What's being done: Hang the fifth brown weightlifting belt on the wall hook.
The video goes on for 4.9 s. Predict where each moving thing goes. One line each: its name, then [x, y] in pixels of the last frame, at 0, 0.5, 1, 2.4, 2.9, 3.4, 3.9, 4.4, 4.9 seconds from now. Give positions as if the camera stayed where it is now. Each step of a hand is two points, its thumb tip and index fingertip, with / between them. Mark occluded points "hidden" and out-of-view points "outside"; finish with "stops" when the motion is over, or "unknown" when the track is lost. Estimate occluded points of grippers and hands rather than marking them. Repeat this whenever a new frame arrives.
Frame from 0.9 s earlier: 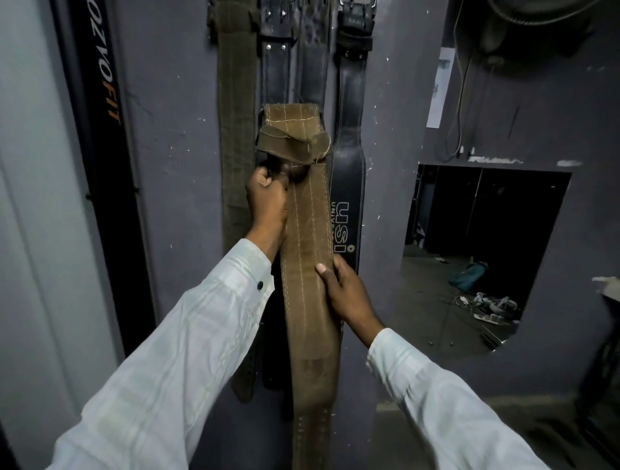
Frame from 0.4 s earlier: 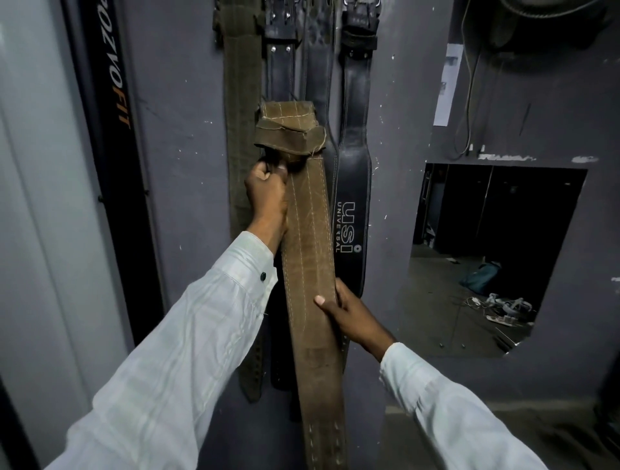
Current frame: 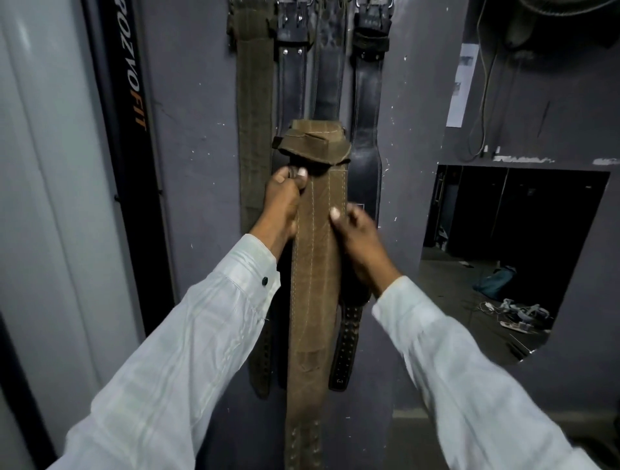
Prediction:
brown weightlifting belt: [314, 286] [303, 285] [303, 274] [296, 309] [288, 337] [260, 303] [244, 211] [225, 155] [224, 157]
left hand: [307, 176]/[309, 175] [300, 229]/[302, 214] [299, 270]/[294, 250] [277, 176]/[283, 186] [288, 214]/[281, 200] [252, 184]/[233, 157] [221, 77]/[203, 51] outside [203, 11]/[201, 1]
right hand: [331, 212]/[328, 212] [320, 190]/[325, 174] [311, 175]/[317, 156] [305, 222]/[307, 204] [315, 210]/[319, 215] [277, 174]/[285, 160] [243, 67]/[254, 56] outside/[234, 4] outside/[235, 4]

